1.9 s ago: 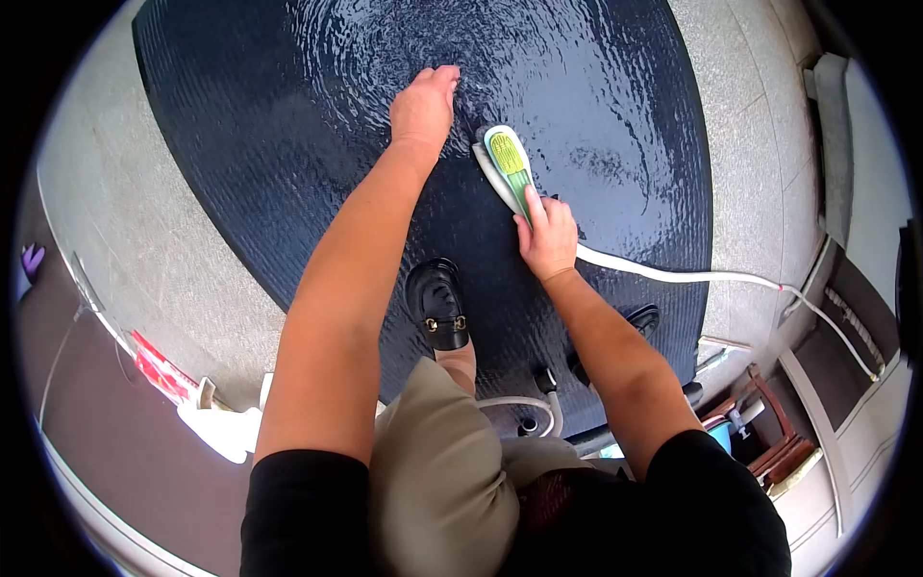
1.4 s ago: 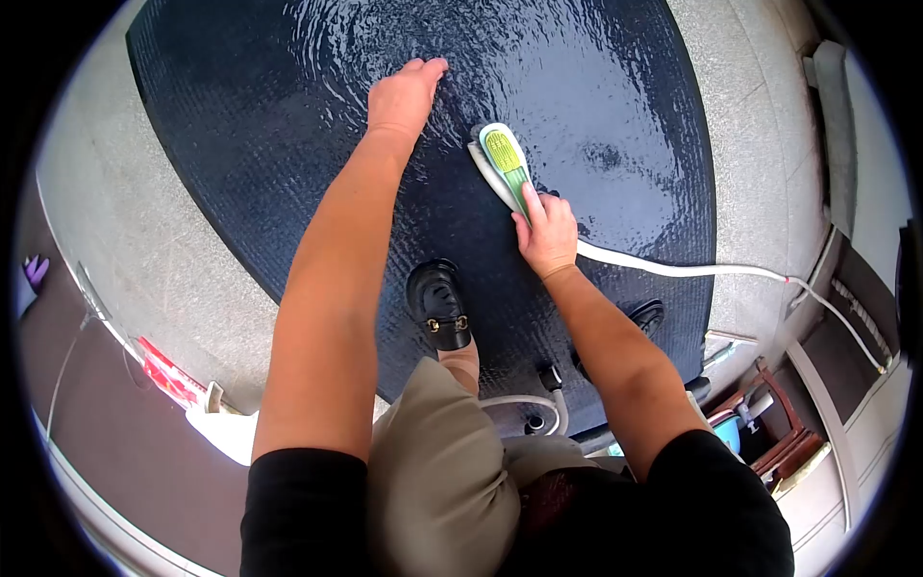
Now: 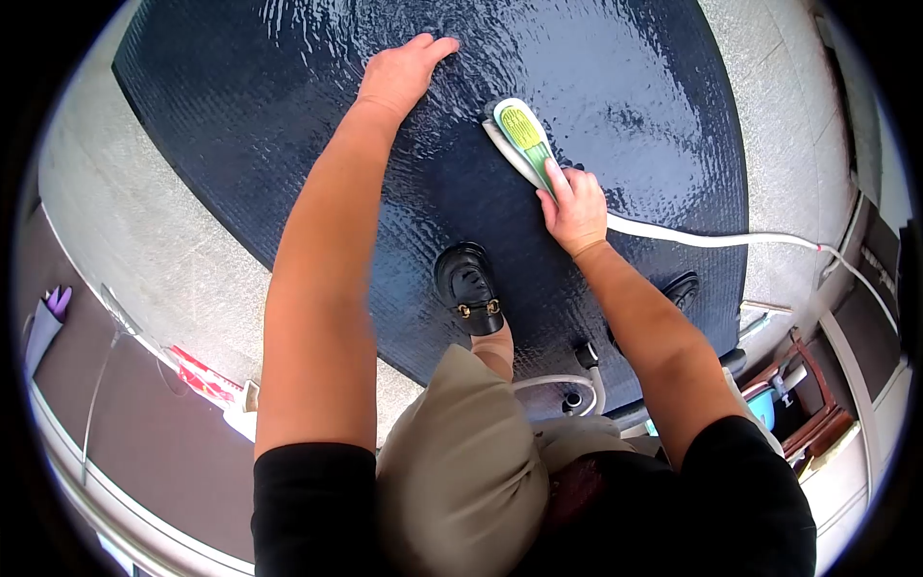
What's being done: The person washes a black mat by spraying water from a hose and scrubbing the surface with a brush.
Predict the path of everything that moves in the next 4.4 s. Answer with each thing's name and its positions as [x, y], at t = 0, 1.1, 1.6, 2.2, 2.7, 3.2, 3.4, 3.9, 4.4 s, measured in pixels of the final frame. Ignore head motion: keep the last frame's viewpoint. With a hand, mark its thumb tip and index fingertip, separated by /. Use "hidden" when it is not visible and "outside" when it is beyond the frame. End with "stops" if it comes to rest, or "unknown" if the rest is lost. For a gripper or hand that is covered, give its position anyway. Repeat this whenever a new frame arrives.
green and white scrub brush: [537, 151] hidden [536, 152] [534, 153] [539, 138] [447, 53] [417, 35] [355, 30] [294, 68]
white water hose: [692, 239] hidden [686, 237] [688, 237] [695, 242] [604, 223] [579, 214] [525, 203] [501, 211]
left hand: [431, 57]/[451, 47] [440, 57]/[457, 43] [440, 58]/[459, 44] [441, 60]/[458, 45] [477, 151]/[476, 155] [525, 172]/[505, 173] [482, 166]/[467, 180] [428, 167]/[426, 184] [413, 188]/[415, 203]

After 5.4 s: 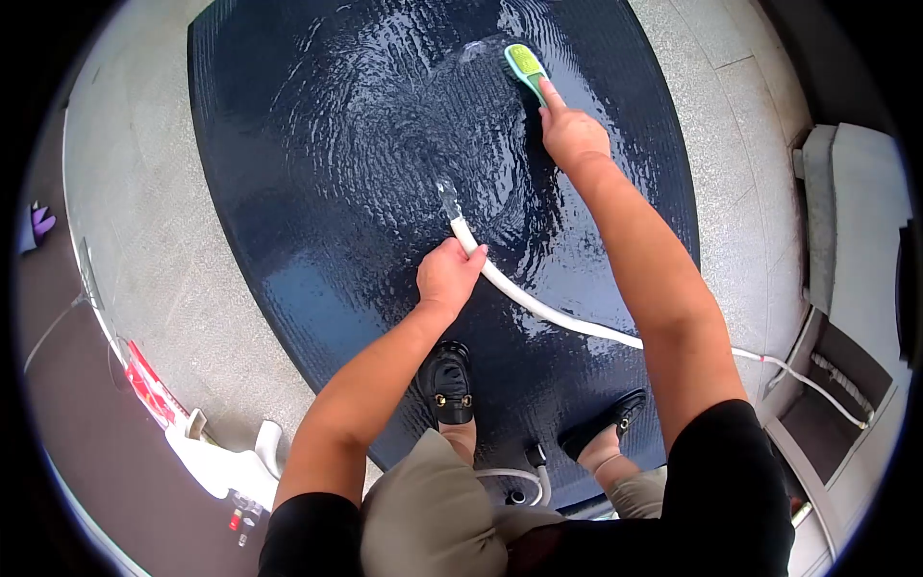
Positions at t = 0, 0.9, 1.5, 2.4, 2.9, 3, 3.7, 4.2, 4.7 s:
green and white scrub brush: [538, 82] [564, 267] stops
white water hose: [598, 330] [667, 411] [728, 508] [715, 499] [702, 507] [704, 505] [711, 465] [724, 438] [726, 433]
left hand: [481, 248]/[464, 256] [532, 361]/[529, 339] [310, 437]/[313, 427] [252, 491]/[251, 483] [237, 499]/[235, 490] [236, 490]/[233, 481] [233, 405]/[234, 400] [243, 340]/[245, 330] [240, 354]/[239, 342]
right hand: [544, 111]/[545, 82] [529, 329]/[517, 337] [675, 429]/[648, 442] [653, 462]/[645, 444] [639, 475]/[630, 456] [639, 471]/[629, 453] [634, 352]/[621, 344] [644, 276]/[631, 276] [657, 250]/[643, 252]

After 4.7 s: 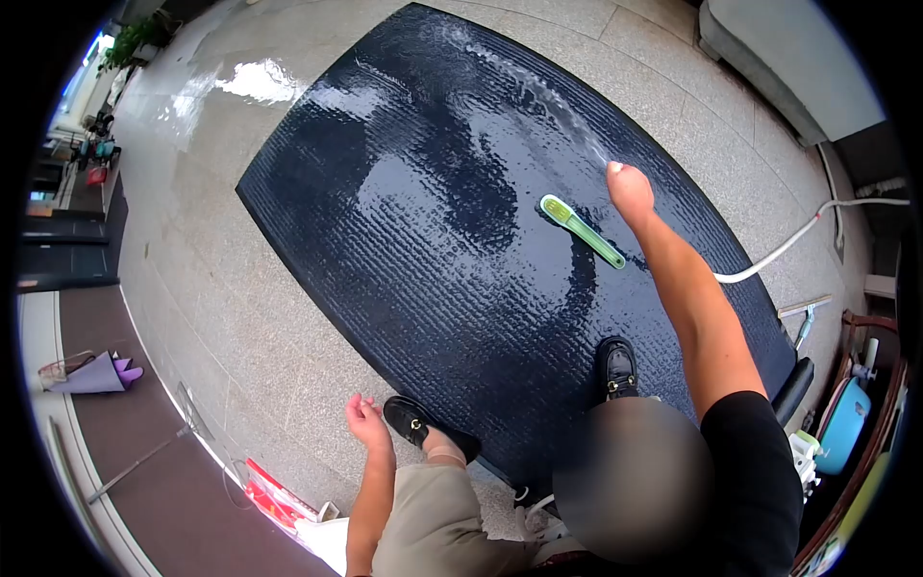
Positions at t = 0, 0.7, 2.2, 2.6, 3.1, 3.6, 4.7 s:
white water hose: [779, 252] [766, 242] [742, 201] [732, 198] [677, 261] [639, 273] [606, 306]
left hand: [361, 403]/[359, 395] [368, 404]/[366, 397] [366, 392]/[364, 387] [370, 385]/[370, 379] [387, 384]/[387, 377] [458, 386]/[463, 374] [520, 339]/[521, 334]
right hand: [616, 165]/[617, 178] [604, 164]/[606, 175] [577, 121]/[583, 133] [559, 173]/[568, 186] [515, 330]/[526, 322] [480, 329]/[489, 313] [592, 248]/[599, 225]

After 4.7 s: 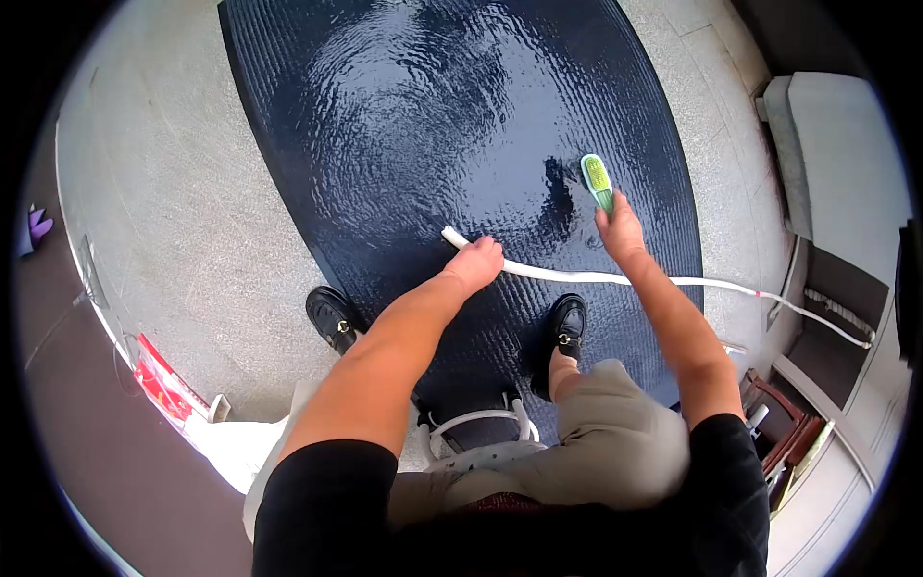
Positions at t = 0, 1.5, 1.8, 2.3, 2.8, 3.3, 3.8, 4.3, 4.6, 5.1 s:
green and white scrub brush: [604, 196] [532, 235] [416, 320] [380, 255] [340, 213] [293, 167] [284, 131] [321, 139] [361, 185] [350, 144]
white water hose: [613, 278] [609, 309] stops
left hand: [485, 265]/[488, 260] [385, 322]/[403, 305] [280, 295]/[280, 279] [264, 320]/[263, 310] [266, 314]/[267, 304] [263, 309]/[264, 301] [256, 268]/[254, 258] [285, 203]/[270, 184] [304, 175]/[283, 159] unknown
right hand: [599, 211]/[614, 193] [546, 266]/[538, 212] [428, 339]/[415, 308] [378, 252]/[374, 217] [341, 236]/[338, 199] [289, 182]/[289, 151] [288, 155]/[290, 124] [317, 154]/[323, 125] [367, 209]/[361, 175] [353, 166]/[352, 133]

